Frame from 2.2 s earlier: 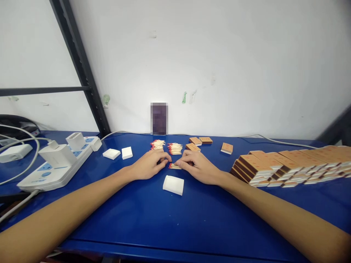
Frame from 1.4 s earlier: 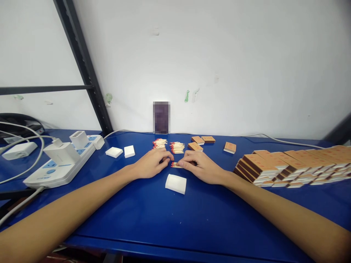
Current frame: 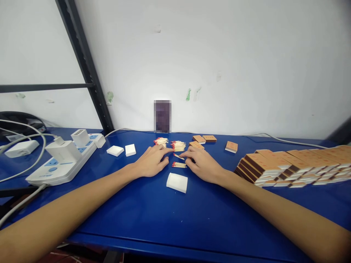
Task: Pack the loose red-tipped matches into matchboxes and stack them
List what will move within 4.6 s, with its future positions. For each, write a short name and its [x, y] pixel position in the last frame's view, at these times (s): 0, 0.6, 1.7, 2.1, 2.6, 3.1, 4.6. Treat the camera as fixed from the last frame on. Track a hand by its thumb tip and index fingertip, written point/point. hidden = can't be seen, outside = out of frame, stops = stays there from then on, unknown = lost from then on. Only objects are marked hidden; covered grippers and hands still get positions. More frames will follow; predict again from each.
left hand: [168, 157]/[175, 151] [167, 157]/[175, 151] [167, 157]/[175, 151] [168, 157]/[175, 151] [168, 157]/[175, 151] [168, 158]/[176, 156] [170, 158]/[172, 160]
right hand: [186, 157]/[178, 157] [184, 159]/[181, 162] [186, 157]/[185, 161] [189, 154]/[183, 151] [187, 153]/[183, 152] [185, 154]/[186, 158] [181, 167]/[181, 170]

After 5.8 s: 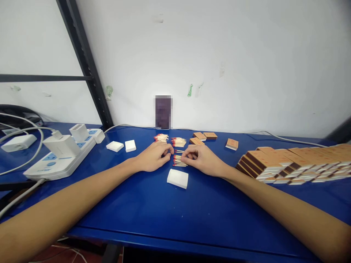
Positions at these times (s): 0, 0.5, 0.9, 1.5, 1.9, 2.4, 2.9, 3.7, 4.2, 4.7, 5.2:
left hand: [170, 155]/[172, 156] [170, 155]/[172, 156] [170, 154]/[173, 156] [170, 154]/[173, 156] [170, 155]/[176, 152] [170, 153]/[175, 145] [172, 153]/[175, 147] [173, 153]/[175, 145] [172, 154]/[175, 146] [170, 153]/[174, 145] [157, 145]/[157, 146]
right hand: [180, 159]/[183, 162] [181, 160]/[182, 164] [181, 157]/[182, 160] [182, 155]/[183, 158] [184, 149]/[184, 153] [183, 148]/[182, 150] [183, 147]/[180, 149] [183, 151]/[184, 154] [181, 147]/[180, 150] [182, 148]/[181, 151] [184, 151]/[182, 156]

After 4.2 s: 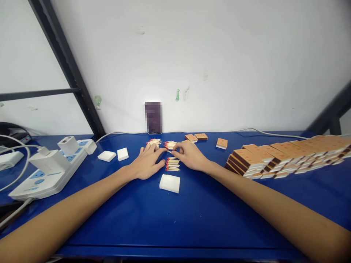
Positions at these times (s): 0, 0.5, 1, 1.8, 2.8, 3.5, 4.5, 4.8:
red-tipped match: hidden hidden [157, 153] [166, 157] [168, 159] hidden hidden hidden
red-tipped match: hidden hidden hidden hidden [154, 154] [171, 158] hidden hidden
left hand: [165, 160]/[168, 151] [163, 159]/[166, 150] [150, 151]/[150, 152] [163, 155]/[162, 157] [152, 153]/[152, 155] [168, 156]/[166, 159] [166, 157]/[171, 159] [163, 157]/[166, 157]
right hand: [173, 152]/[173, 154] [175, 152]/[173, 156] [176, 156]/[175, 160] [169, 155]/[170, 158] [175, 160]/[174, 163] [178, 158]/[177, 162] [179, 153]/[175, 155] [177, 152]/[171, 151]

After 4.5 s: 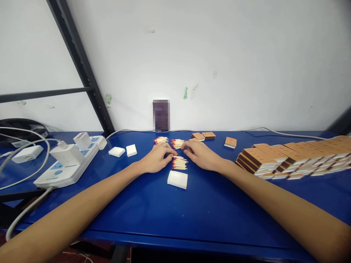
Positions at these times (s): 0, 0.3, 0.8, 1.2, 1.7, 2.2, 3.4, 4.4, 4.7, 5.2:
left hand: [174, 154]/[178, 156] [170, 153]/[173, 153] [170, 153]/[176, 155] [167, 154]/[179, 156] [165, 154]/[178, 157] [164, 153]/[175, 151] [165, 153]/[175, 150] [168, 155]/[179, 154] [168, 154]/[180, 157] [167, 152]/[174, 148]

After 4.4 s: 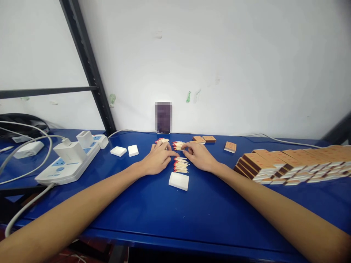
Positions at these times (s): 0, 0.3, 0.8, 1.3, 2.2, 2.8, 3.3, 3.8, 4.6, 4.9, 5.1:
left hand: [169, 156]/[180, 156] [169, 156]/[181, 159] [168, 154]/[175, 150] [168, 155]/[175, 148] [168, 155]/[178, 153] [167, 154]/[174, 150] [169, 155]/[177, 153] [169, 155]/[178, 154] [168, 155]/[177, 149] [169, 156]/[178, 154] [169, 156]/[178, 155]

